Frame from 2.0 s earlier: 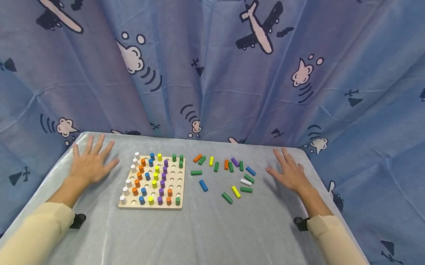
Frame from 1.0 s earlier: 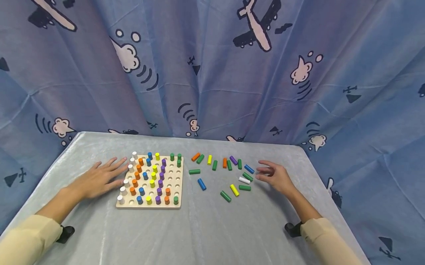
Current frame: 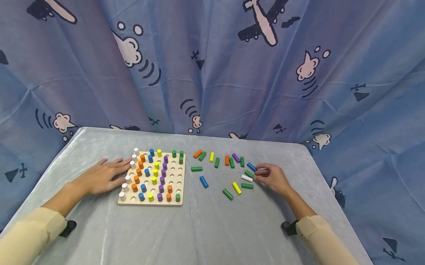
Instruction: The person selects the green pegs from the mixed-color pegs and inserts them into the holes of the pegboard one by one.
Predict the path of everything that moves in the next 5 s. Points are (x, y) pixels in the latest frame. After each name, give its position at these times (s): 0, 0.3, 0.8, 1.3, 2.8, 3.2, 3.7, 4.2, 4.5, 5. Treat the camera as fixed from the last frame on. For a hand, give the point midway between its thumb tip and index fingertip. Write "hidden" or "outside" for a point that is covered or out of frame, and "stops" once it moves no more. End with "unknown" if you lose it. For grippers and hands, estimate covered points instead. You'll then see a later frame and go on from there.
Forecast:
green peg: (249, 174) (249, 174) (249, 175) (251, 171) (225, 163) (214, 162) (200, 159) (188, 157) (181, 157) (175, 157)
right hand: (262, 173) (261, 173) (262, 173) (262, 166) (232, 158) (221, 156) (206, 153) (195, 152) (188, 151) (182, 152)

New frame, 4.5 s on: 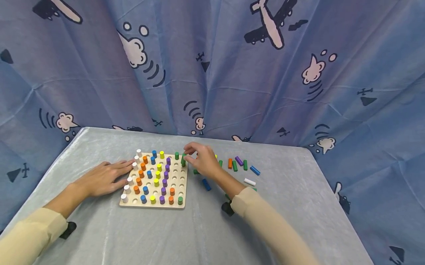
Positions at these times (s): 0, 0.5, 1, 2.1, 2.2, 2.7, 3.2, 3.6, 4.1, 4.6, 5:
green peg: (184, 159) (178, 159) (177, 161) stops
green peg: (245, 165) (245, 165) (245, 165) (245, 165) (245, 165) (245, 165) (245, 165) (245, 166) (245, 167) (240, 165) (233, 164)
right hand: (191, 153) (185, 154) (184, 154) (207, 148) (216, 147) (243, 151) (253, 155) (252, 157) (251, 157) (246, 155) (239, 153)

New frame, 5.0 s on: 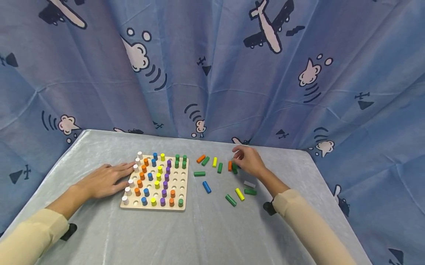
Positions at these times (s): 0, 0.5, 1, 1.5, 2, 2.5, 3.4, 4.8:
green peg: (234, 167) (218, 167) (204, 166) (192, 167) (184, 169) (179, 170) (176, 170) (176, 171)
right hand: (239, 156) (223, 159) (210, 160) (198, 161) (191, 162) (186, 162) (182, 164) (201, 158)

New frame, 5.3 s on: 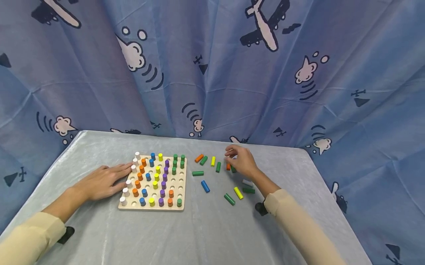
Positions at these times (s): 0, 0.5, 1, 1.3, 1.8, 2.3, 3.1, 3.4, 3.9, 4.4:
green peg: (234, 169) (234, 169) (234, 169) (233, 169) (233, 170) (234, 169) (224, 165) (216, 165) (205, 161) (194, 162)
right hand: (232, 154) (240, 158) (238, 160) (238, 161) (238, 161) (238, 161) (230, 158) (222, 158) (211, 156) (201, 158)

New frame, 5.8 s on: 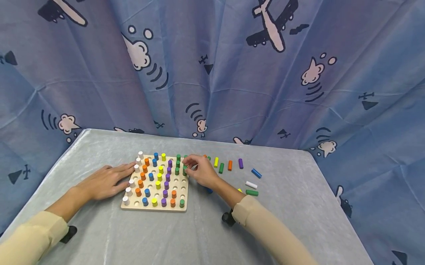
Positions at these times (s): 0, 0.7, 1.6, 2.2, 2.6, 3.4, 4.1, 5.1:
green peg: (221, 168) (221, 168) (221, 168) (221, 168) (221, 168) (219, 168) (215, 166) (201, 167)
right hand: (191, 167) (200, 162) (230, 159) (229, 163) (231, 164) (229, 163) (222, 162) (207, 162)

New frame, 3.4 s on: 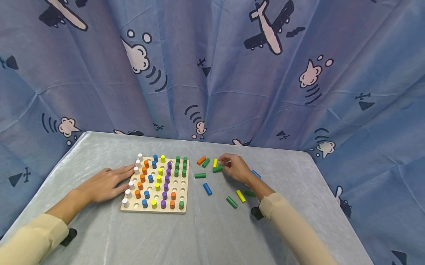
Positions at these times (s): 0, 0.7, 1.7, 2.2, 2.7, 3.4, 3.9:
green peg: (218, 169) (214, 168) (200, 169) (187, 171) (179, 176) (176, 178) (175, 179)
right hand: (228, 165) (221, 163) (206, 164) (194, 166) (185, 169) (181, 172) (180, 174)

